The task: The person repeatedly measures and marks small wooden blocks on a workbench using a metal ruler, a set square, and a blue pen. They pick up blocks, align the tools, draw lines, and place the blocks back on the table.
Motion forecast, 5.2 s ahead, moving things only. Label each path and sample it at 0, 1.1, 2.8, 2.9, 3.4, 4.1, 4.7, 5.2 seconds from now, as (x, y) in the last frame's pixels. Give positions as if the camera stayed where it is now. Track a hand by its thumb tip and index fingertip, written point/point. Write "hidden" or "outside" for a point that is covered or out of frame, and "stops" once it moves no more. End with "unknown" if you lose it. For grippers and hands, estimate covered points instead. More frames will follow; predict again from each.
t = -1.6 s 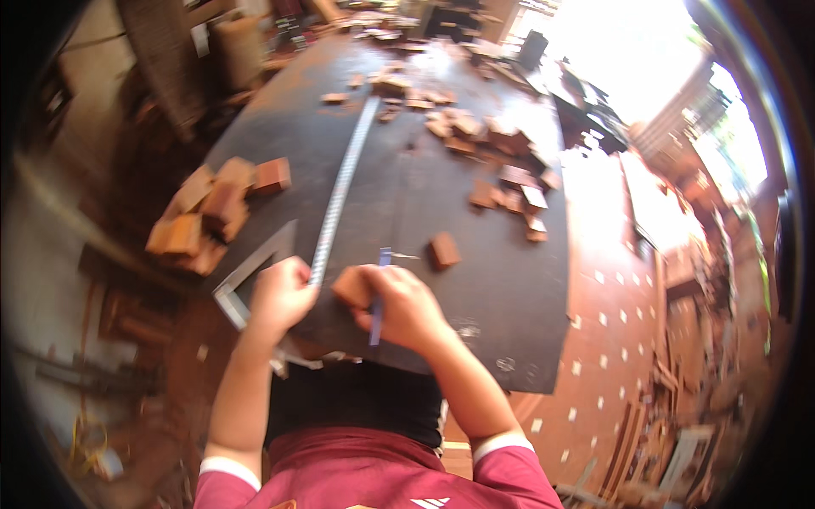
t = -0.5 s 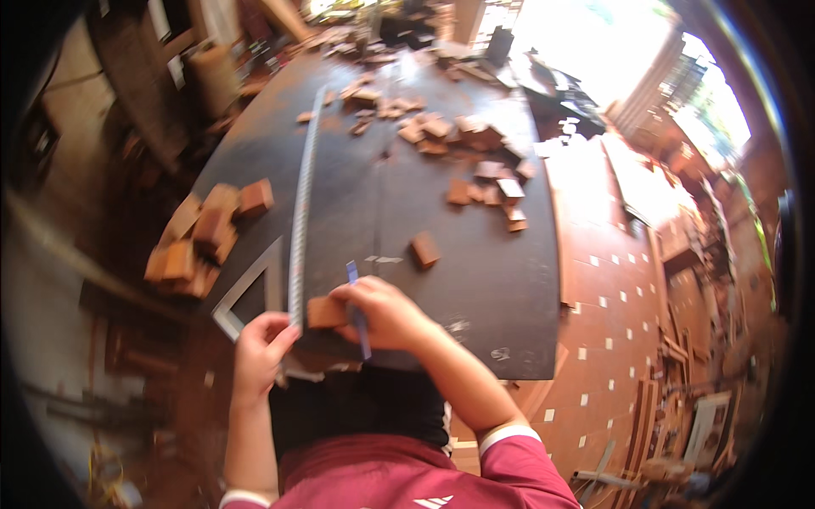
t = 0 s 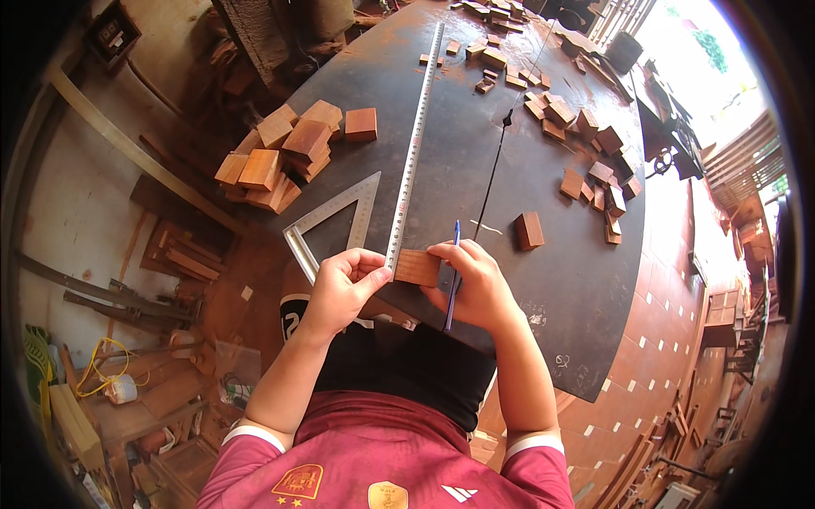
long metal ruler: (414, 146) (424, 167) (424, 160) stops
blue ballpoint pen: (453, 276) (455, 273) (465, 268) (464, 267) (463, 262) (459, 262) stops
right hand: (430, 288)/(434, 251) (432, 290)/(437, 248) (428, 265)/(426, 260) (429, 262)/(426, 259) (425, 260)/(425, 254) (424, 261)/(422, 256) stops

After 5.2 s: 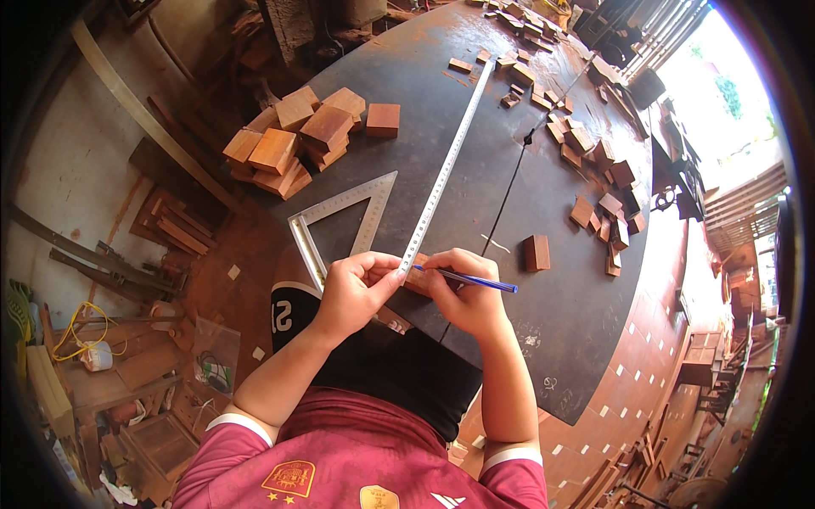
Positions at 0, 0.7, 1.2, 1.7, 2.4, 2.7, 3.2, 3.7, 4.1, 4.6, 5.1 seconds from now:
metal triangular set square: (346, 229) (346, 229) (346, 229) (346, 229) (348, 254) (372, 260) (386, 268) stops
blue ballpoint pen: (465, 277) (465, 277) (476, 276) (451, 282) (454, 284) (450, 280) (467, 280) (456, 282) (475, 290) (469, 295) (472, 296)
left hand: (400, 272)/(403, 263) (399, 272)/(402, 263) (399, 264)/(400, 255) (287, 255)/(276, 253) (329, 299)/(335, 306) (357, 314)/(360, 319) (376, 325)/(377, 333) (376, 326)/(375, 333) (371, 327)/(369, 333) stops
right hand: (428, 273)/(431, 268) (426, 272)/(431, 268) (436, 268)/(435, 265) (420, 306)/(432, 247) (421, 308)/(440, 253) (410, 297)/(443, 253) (436, 281)/(449, 244) (422, 296)/(442, 244) (458, 268)/(451, 246) (445, 271)/(446, 265) (440, 268)/(450, 271)

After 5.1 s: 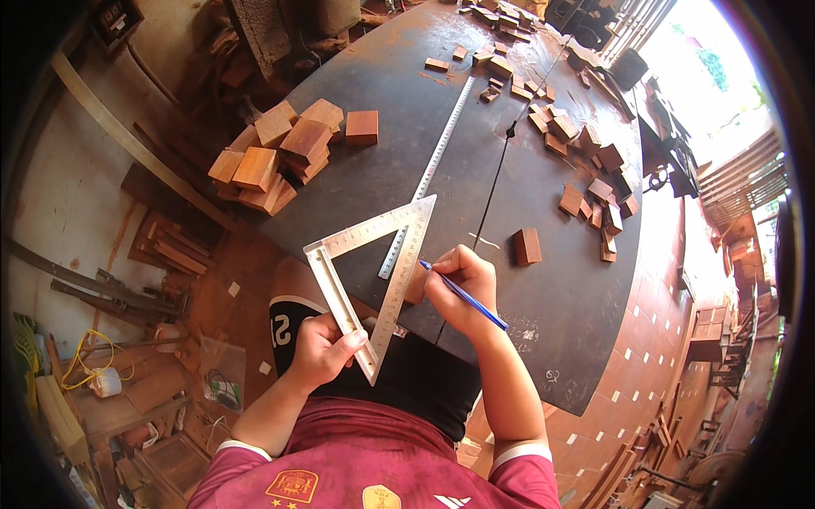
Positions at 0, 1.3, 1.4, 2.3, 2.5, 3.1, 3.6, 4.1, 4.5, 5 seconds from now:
metal triangular set square: (371, 275) (371, 274) (371, 274) (369, 274) (371, 275) (322, 243) stops
blue ballpoint pen: (463, 295) (463, 290) (463, 290) (455, 317) (466, 310) (497, 278) (456, 286) (460, 285) (444, 288) (453, 285)
small reddish wooden block: (415, 284) (415, 284) (415, 284) (415, 284) (415, 284) (415, 284) (413, 281) (420, 267) (418, 288) (425, 281)
left hand: (362, 332)/(362, 340) (366, 332)/(364, 340) (366, 332)/(363, 340) (368, 335)/(363, 342) (363, 333)/(361, 341) (302, 285)/(302, 283) (394, 296)/(392, 248) (417, 309)/(418, 268) (379, 268)/(372, 246) (378, 266)/(369, 268)
right hand: (430, 271)/(439, 273) (427, 269)/(438, 273) (430, 271)/(437, 273) (416, 312)/(427, 312) (426, 307)/(434, 309) (464, 250)/(470, 253) (431, 259)/(440, 262) (416, 278)/(440, 254) (405, 309)/(423, 257) (422, 296)/(433, 252)

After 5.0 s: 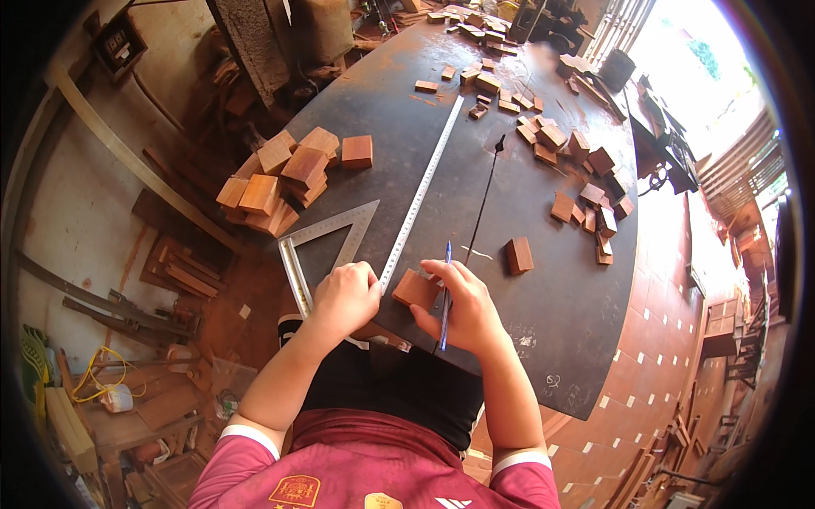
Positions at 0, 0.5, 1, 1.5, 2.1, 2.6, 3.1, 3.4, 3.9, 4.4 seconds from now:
long metal ruler: (420, 193) (410, 204) (413, 213) (410, 189) stops
metal triangular set square: (323, 253) (323, 253) (323, 253) (323, 253) (332, 274) (369, 271) (376, 271) stops
blue ballpoint pen: (446, 295) (443, 295) (444, 295) (440, 296) (438, 293) (466, 293) (474, 303) (467, 304) (462, 306) (458, 305)
left hand: (377, 282)/(369, 284) (361, 299)/(367, 295) (387, 323)/(389, 316) (291, 269)/(272, 261) (307, 317)/(321, 306) (370, 325)/(373, 322) (369, 326)/(371, 327) (365, 310)/(366, 318) stops
right hand: (417, 307)/(425, 265) (406, 317)/(425, 260) (406, 317)/(423, 261) (407, 310)/(423, 260) (407, 311)/(421, 261) (433, 284)/(441, 246) (444, 285)/(444, 276) (434, 285)/(438, 285) stops

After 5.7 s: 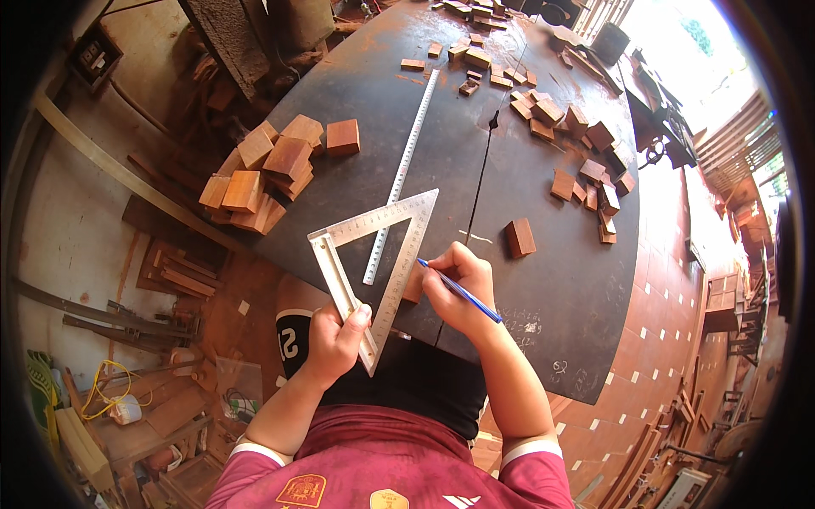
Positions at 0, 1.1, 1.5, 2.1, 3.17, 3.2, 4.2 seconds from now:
metal triangular set square: (372, 265) (372, 265) (313, 251) (322, 249) stops
blue ballpoint pen: (460, 290) (458, 314) (484, 282) (437, 287) (451, 282) (451, 281) (490, 273)
small reddish wooden block: (413, 282) (413, 282) (413, 282) (414, 278) (420, 270) (420, 268) (432, 258)
left hand: (363, 308)/(366, 316) (366, 310)/(369, 320) (297, 281)/(306, 297) (310, 284)/(312, 301) (369, 278)/(361, 278) (366, 277)/(359, 276) (311, 293)/(318, 293)
right hand: (428, 270)/(434, 272) (420, 313)/(429, 314) (447, 251)/(454, 258) (401, 301)/(421, 252) (438, 293)/(437, 244) (437, 293)/(436, 244) (448, 286)/(464, 238)

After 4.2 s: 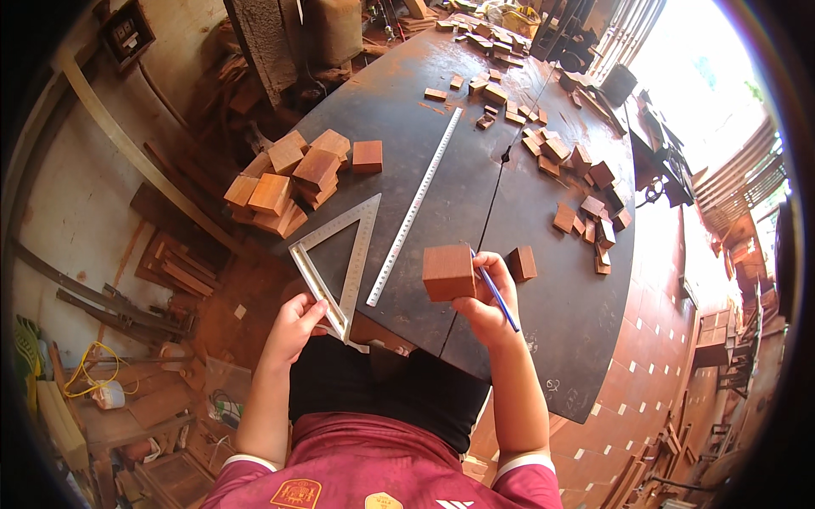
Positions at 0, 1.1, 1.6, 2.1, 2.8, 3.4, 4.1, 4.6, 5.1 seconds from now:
blue ballpoint pen: (495, 291) (489, 289) (485, 290) (472, 282) (446, 307) (447, 304) (438, 305) stops
small reddish wooden block: (448, 272) (456, 261) (458, 257) (457, 256) (434, 286) (432, 286) (424, 286) stops
left hand: (322, 300)/(328, 301) (315, 298)/(320, 304) (303, 292)/(282, 270) (371, 308)/(360, 288) (408, 306)/(422, 287) (407, 296)/(413, 292) (403, 291)/(401, 291) stops
right hand: (457, 301)/(474, 259) (453, 272)/(476, 256) (462, 263)/(473, 250) (449, 276)/(475, 250) (416, 296)/(443, 271) (409, 309)/(439, 269) (411, 304)/(433, 271) stops

